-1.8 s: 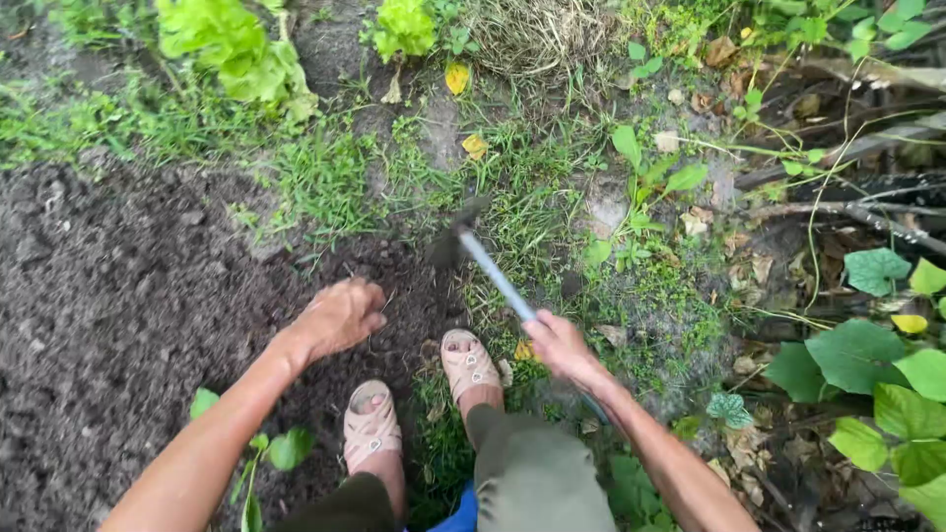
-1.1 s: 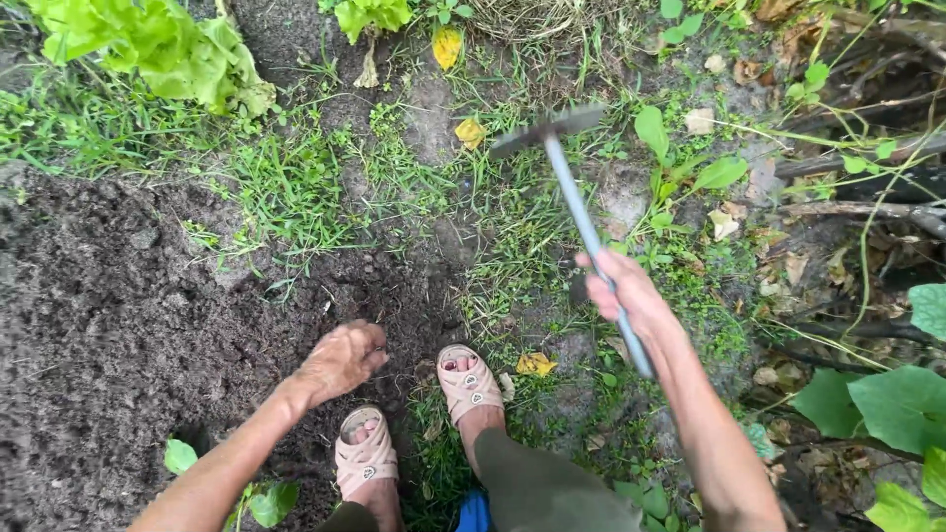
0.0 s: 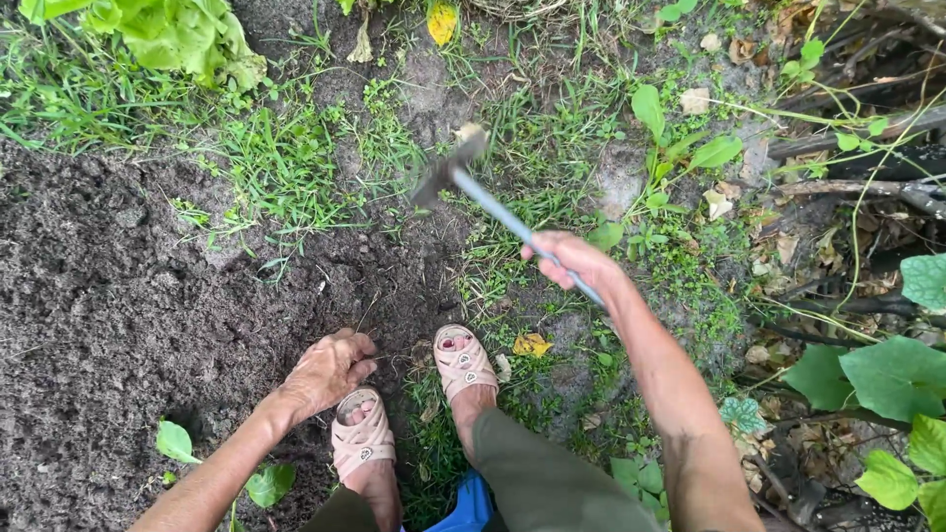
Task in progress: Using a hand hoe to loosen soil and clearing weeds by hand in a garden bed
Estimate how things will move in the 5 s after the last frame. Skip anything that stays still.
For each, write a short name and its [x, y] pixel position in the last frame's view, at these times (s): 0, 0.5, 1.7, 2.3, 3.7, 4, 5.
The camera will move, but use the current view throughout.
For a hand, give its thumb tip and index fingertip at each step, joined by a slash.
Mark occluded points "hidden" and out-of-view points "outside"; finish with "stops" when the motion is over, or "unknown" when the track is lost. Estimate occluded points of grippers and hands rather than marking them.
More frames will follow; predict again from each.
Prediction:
hand hoe with grey metal handle: [495, 210] [616, 214] [550, 209] [575, 180] [549, 211] [593, 201] [727, 108]
left hand: [371, 364]/[375, 353] [374, 359]/[379, 352] [476, 354]/[469, 359] [447, 338]/[451, 326] [469, 240]/[458, 243] [472, 195]/[466, 201] [385, 245]/[389, 244]
right hand: [533, 240]/[523, 259] [658, 264]/[646, 275] [539, 253]/[535, 259] [566, 243]/[556, 255] [550, 270]/[541, 282] [582, 261]/[568, 270] [671, 194]/[644, 191]

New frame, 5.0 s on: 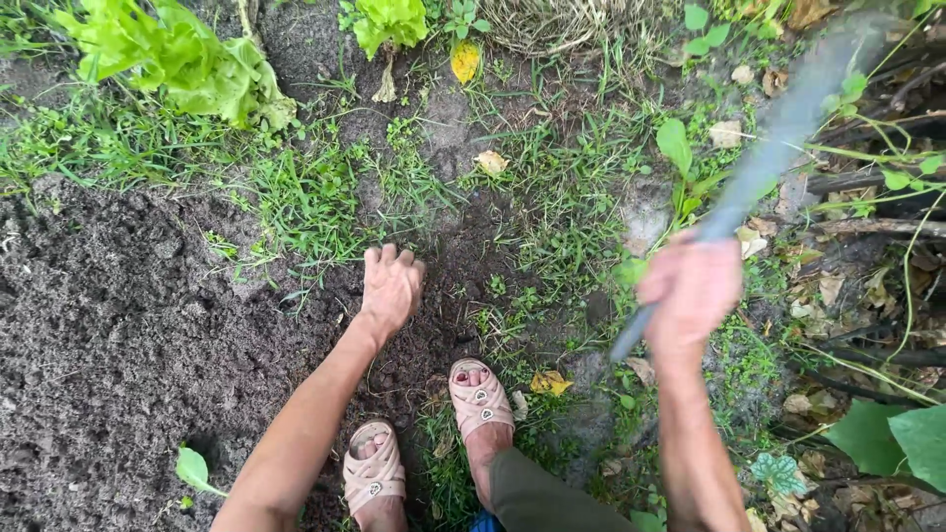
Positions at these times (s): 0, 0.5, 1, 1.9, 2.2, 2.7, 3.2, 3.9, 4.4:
hand hoe with grey metal handle: [761, 166] [508, 232] [607, 151] [520, 253] [545, 237] [496, 270] [549, 238] [611, 235] [595, 250]
left hand: [407, 281]/[412, 280] [449, 304]/[447, 303] [443, 304]/[440, 301] [455, 310]/[451, 305] [448, 315]/[446, 312] [457, 317]/[455, 311] [438, 232]/[433, 205] [494, 143]/[490, 149] [487, 239]/[500, 222]
right hand: [700, 251]/[670, 246] [508, 274]/[514, 288] [552, 224]/[544, 233] [534, 301]/[537, 312] [552, 287]/[550, 306] [510, 310]/[514, 323] [552, 292]/[545, 305] [596, 294]/[585, 305] [591, 306]/[581, 318]

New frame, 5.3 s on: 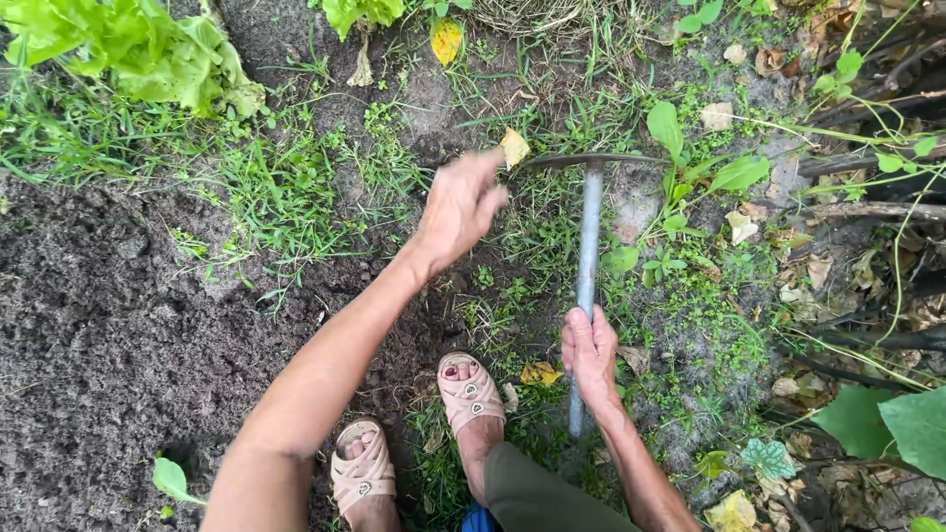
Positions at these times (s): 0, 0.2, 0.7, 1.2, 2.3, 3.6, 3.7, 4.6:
hand hoe with grey metal handle: [588, 248] [623, 242] [614, 245] [620, 249] [577, 270] [567, 288] [566, 290] [782, 155]
left hand: [492, 200]/[498, 191] [495, 206]/[516, 194] [470, 232]/[478, 230] [479, 221]/[482, 226] [442, 287]/[442, 284] [454, 180]/[445, 191] [472, 191]/[471, 193] [446, 254]/[450, 235]
right hand: [581, 309]/[570, 322] [600, 306]/[587, 315] [599, 309]/[588, 321] [602, 310]/[590, 320] [567, 325]/[561, 339] [562, 336]/[557, 349] [561, 338]/[557, 350] [669, 203]/[641, 209]

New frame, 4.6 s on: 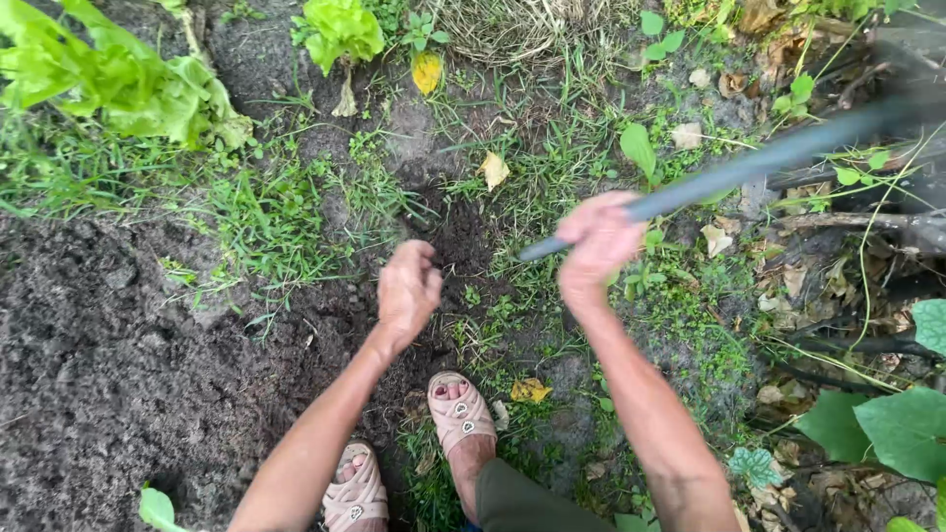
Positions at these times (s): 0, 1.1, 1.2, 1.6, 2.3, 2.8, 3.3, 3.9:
hand hoe with grey metal handle: [732, 174] [503, 261] [503, 270] [546, 218] [543, 227] [517, 343] [524, 370] [562, 352]
left hand: [429, 276]/[433, 258] [443, 329]/[446, 324] [433, 333]/[437, 329] [448, 344]/[450, 341] [456, 388]/[457, 387] [459, 433]/[468, 418] [456, 445]/[463, 429] [449, 444]/[457, 430]
right hand: [634, 222]/[609, 227] [506, 298]/[517, 309] [507, 316]/[516, 326] [529, 270]/[525, 287] [531, 268]/[525, 284] [530, 383]/[526, 403] [545, 404]/[544, 435] [580, 390]/[577, 413]

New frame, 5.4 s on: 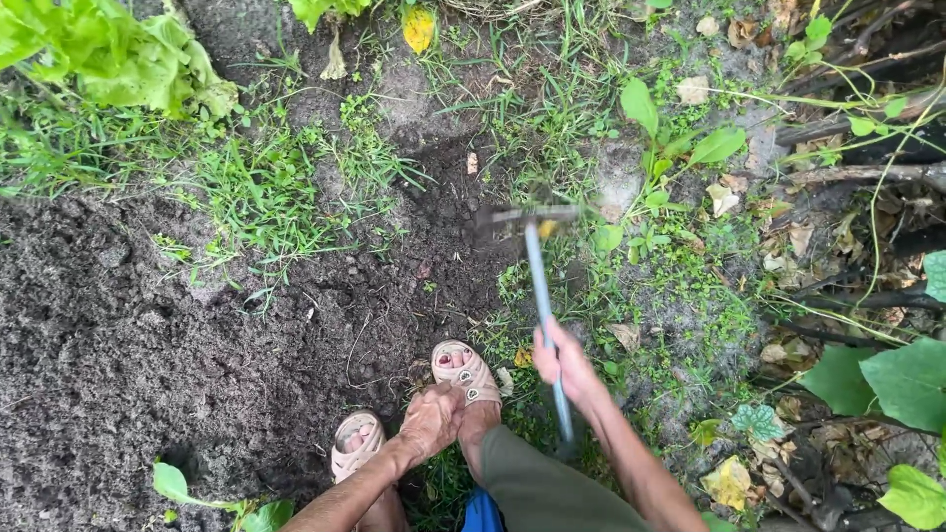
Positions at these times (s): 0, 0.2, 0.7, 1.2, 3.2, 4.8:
hand hoe with grey metal handle: [541, 293] [573, 193] [563, 295] [569, 266] [552, 221] [478, 344]
left hand: [456, 417]/[458, 403] [451, 414]/[457, 406] [452, 417]/[462, 404] [453, 425]/[455, 412] [436, 417]/[447, 410] [424, 438]/[429, 420]
right hand: [550, 316]/[542, 343] [571, 218]/[559, 248] [566, 323]/[557, 351] [572, 295]/[560, 320] [554, 239]/[539, 270] [506, 367]/[507, 396]

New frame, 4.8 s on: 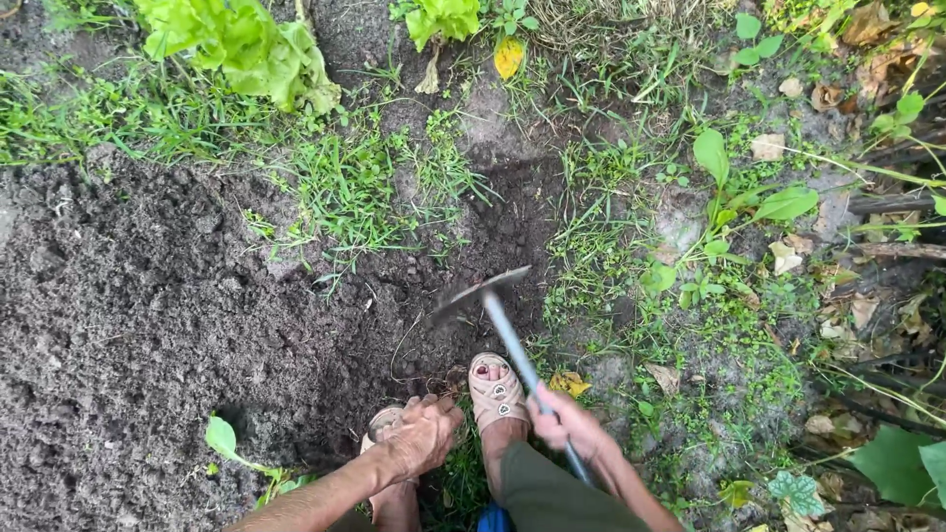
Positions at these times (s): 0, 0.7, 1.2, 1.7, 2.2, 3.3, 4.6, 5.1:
hand hoe with grey metal handle: [517, 355] [491, 295] [596, 240] [492, 329] [566, 254] [560, 299] [550, 316] [544, 313]
left hand: [449, 437]/[457, 421] [457, 435]/[468, 421] [460, 443]/[471, 421] [469, 433]/[473, 426] [447, 333]/[444, 349] [440, 264]/[443, 266] [440, 258]/[443, 254] [466, 198]/[463, 212]
right hand: [542, 381]/[538, 410] [493, 338]/[492, 347] [573, 301]/[562, 315] [501, 360]/[505, 380] [555, 306]/[548, 327] [553, 337]/[550, 358] [545, 349]/[544, 371] [543, 357]/[545, 374]

